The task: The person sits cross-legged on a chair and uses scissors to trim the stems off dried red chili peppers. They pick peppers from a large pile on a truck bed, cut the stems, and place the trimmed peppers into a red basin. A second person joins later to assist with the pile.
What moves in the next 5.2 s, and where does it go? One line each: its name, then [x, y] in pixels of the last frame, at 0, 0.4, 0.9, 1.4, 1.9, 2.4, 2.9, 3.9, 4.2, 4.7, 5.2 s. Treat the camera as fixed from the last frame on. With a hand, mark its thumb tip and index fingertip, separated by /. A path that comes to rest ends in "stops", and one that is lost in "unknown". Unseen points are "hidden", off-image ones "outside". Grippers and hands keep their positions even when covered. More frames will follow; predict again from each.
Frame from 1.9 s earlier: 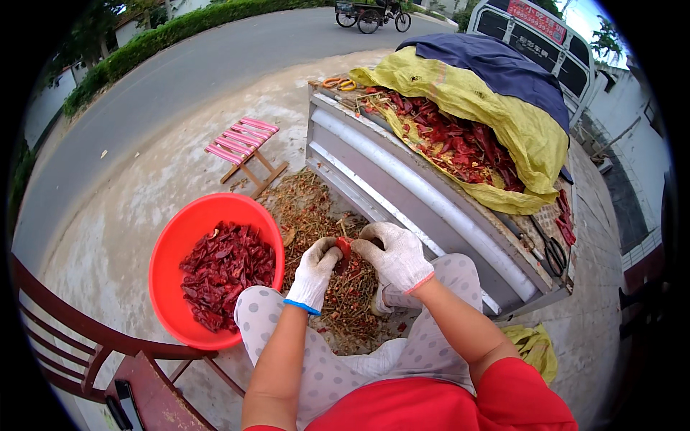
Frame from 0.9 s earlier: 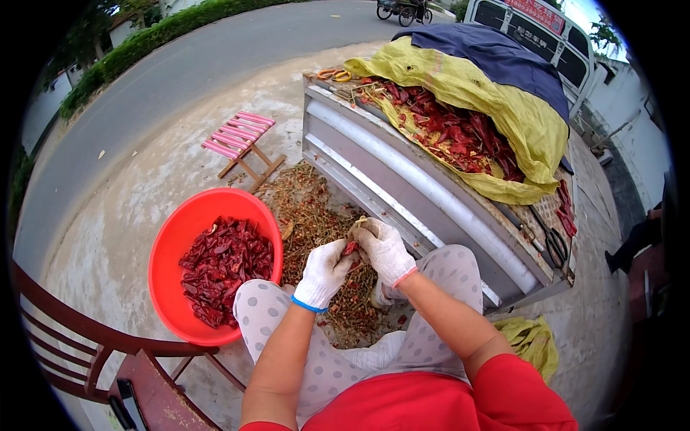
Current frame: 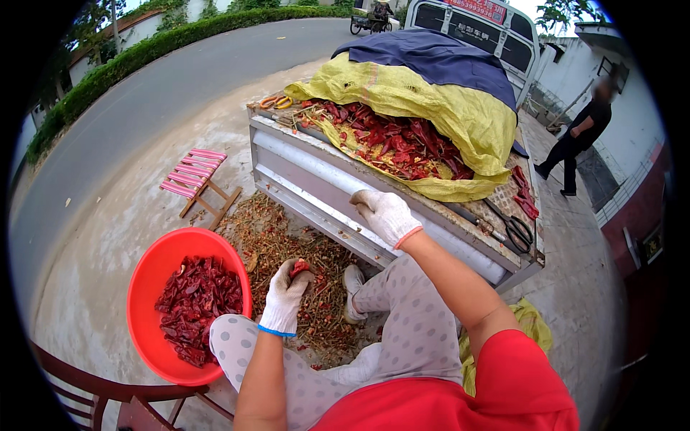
dried red chili pepper: [300, 268] [289, 273] [284, 271] [284, 270] [288, 270] [294, 273] [293, 277] [225, 269] [184, 292] hidden hidden
dried red chili pepper: hidden hidden hidden [416, 180] [300, 259] [303, 267] [300, 272] hidden hidden hidden hidden
left hand: [306, 274]/[304, 267] [302, 276]/[300, 269] [298, 275]/[297, 270] [297, 273]/[300, 266] [302, 274]/[305, 261] [308, 276]/[309, 266] [310, 280]/[313, 274] [234, 260]/[238, 260] [163, 292]/[173, 276] [169, 286]/[189, 276] [239, 263]/[252, 257]
right hand: [358, 210]/[354, 201] [414, 173]/[414, 164] [419, 188]/[420, 178] [413, 178]/[413, 170] [308, 278]/[306, 268] [301, 261]/[303, 255] [304, 269]/[304, 264] [322, 227]/[320, 223] [388, 161]/[384, 145] [414, 142]/[409, 134] [386, 170]/[379, 160]

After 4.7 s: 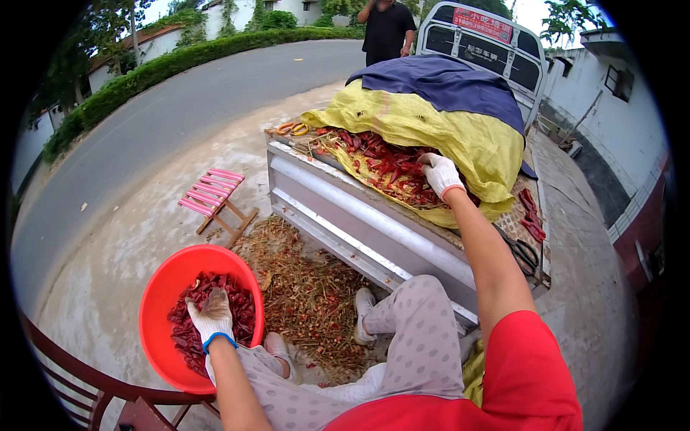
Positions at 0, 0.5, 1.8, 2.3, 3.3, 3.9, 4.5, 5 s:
dried red chili pepper: hidden [376, 200] [296, 304] [305, 305] [309, 309] stops
dried red chili pepper: hidden hidden [408, 163] [311, 275] [304, 285] [311, 283] [308, 283] [306, 286]
left hand: [184, 298]/[205, 289] [255, 281]/[267, 276] [291, 283]/[292, 280] [307, 284]/[307, 276] [308, 286]/[310, 280] [321, 289]/[322, 288] [307, 290]/[309, 278] [313, 302]/[310, 282]
right hand: [424, 169]/[420, 161] [396, 197]/[389, 188] [414, 170]/[415, 164] [320, 283]/[322, 276] [313, 288]/[311, 278] [323, 276]/[319, 273] [333, 261]/[326, 257] [390, 182]/[381, 179]

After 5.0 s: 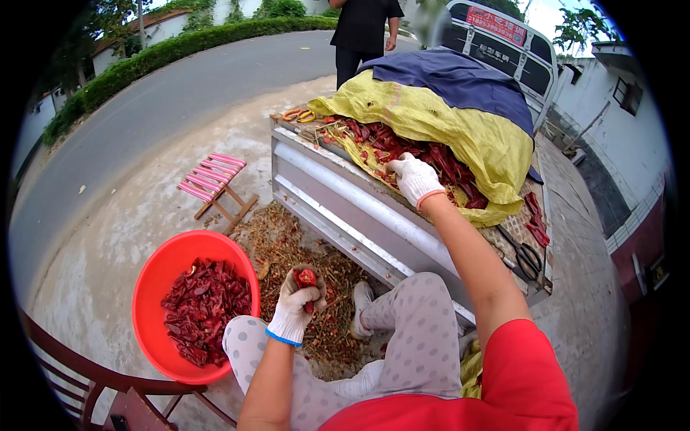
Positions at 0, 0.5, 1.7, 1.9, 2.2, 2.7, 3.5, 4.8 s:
dried red chili pepper: [308, 304] [311, 307] [298, 282] [301, 282] hidden hidden [208, 292] hidden
dried red chili pepper: [306, 278] [307, 282] [308, 277] [313, 279] [315, 287] [314, 288] [208, 284] hidden
dried red chili pepper: hidden hidden [321, 276] [324, 283] [323, 286] [326, 283] [214, 284] hidden
left hand: [313, 296]/[310, 275] [319, 296]/[315, 281] [322, 290]/[312, 268] [325, 293]/[314, 267] [336, 295]/[328, 273] [332, 292]/[331, 284] [188, 281]/[192, 277] [303, 288]/[312, 278]
right hand: [398, 175]/[388, 172] [421, 153]/[422, 147] [328, 275]/[330, 263] [324, 273]/[320, 263] [324, 284]/[322, 275] [327, 270]/[321, 274] [394, 165]/[392, 154] [312, 288]/[305, 276]

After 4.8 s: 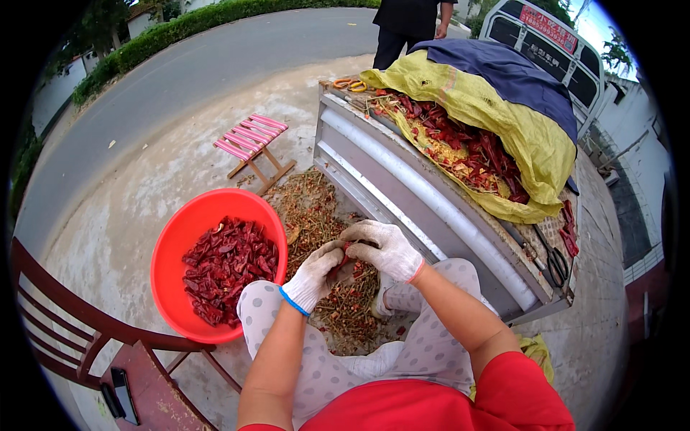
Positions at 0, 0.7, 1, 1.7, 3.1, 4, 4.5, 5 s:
dried red chili pepper: hidden hidden hidden hidden [363, 257] [345, 248] [346, 252] [347, 255]
left hand: [339, 255]/[348, 247] [351, 258]/[355, 252] [353, 260]/[357, 261] [342, 256]/[344, 250] [348, 260]/[356, 238] [350, 254]/[352, 256] [358, 260]/[359, 261] [349, 262]/[350, 259]
right hand: [350, 256]/[344, 243] [352, 251]/[351, 244] [356, 242]/[352, 245] [393, 201]/[394, 198] [375, 252]/[379, 263] [361, 248]/[358, 238] [359, 255]/[357, 250] [369, 228]/[369, 233]

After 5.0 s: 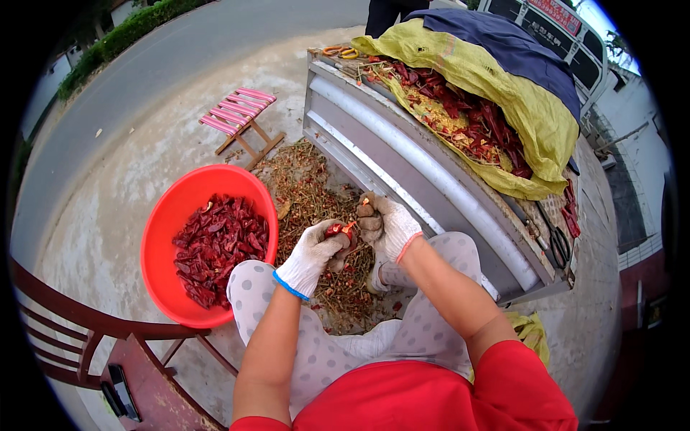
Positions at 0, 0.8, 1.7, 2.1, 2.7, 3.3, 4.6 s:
dark red dried chili pepper: hidden hidden [274, 215] [316, 212] [311, 208] [321, 215] hidden
wrinkled red chili pepper: hidden hidden [448, 108] [369, 184] [323, 211] [333, 219] [339, 243]
left hand: [342, 237]/[343, 233] [193, 227]/[214, 219] [256, 207]/[275, 203] [308, 212]/[318, 203] [329, 221]/[325, 206] [335, 227]/[333, 211] [213, 227]/[230, 209]
right hand: [364, 201]/[363, 206] [405, 145]/[406, 139] [452, 103]/[449, 98] [380, 174]/[374, 169] [334, 219]/[330, 210] [339, 226]/[341, 208] [344, 235]/[344, 224]

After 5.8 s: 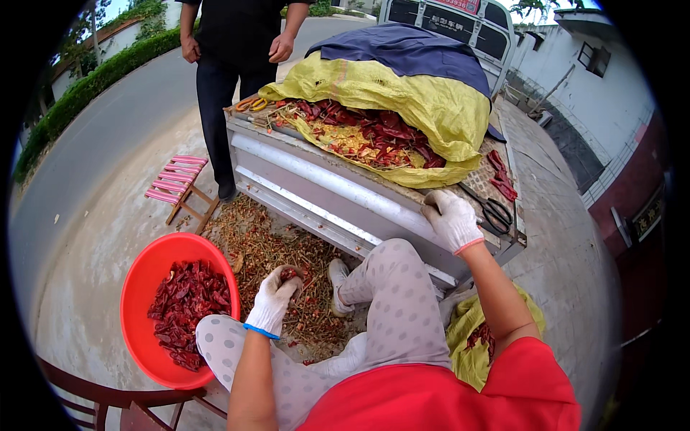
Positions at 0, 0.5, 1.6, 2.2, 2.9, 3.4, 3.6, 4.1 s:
wrinkled red chili pepper: [289, 275] [314, 275] [310, 279] [307, 284] [300, 282] [305, 285] [302, 282] [294, 280]
large black-handled scissors: [487, 206] [496, 214] [367, 302] [362, 306] [359, 305] [359, 303] [352, 304] [347, 305]
left hand: [296, 281]/[299, 274] [309, 279]/[315, 275] [305, 287]/[311, 277] [303, 292]/[311, 278] [294, 290]/[304, 278] [301, 294]/[310, 283] [299, 290]/[305, 279] [292, 283]/[292, 280]
right hand: [423, 212]/[424, 203] [507, 221]/[508, 213] [377, 316]/[379, 314] [381, 285]/[388, 327] [374, 282]/[382, 327] [368, 279]/[378, 324] [365, 280]/[368, 322] [368, 288]/[351, 321]

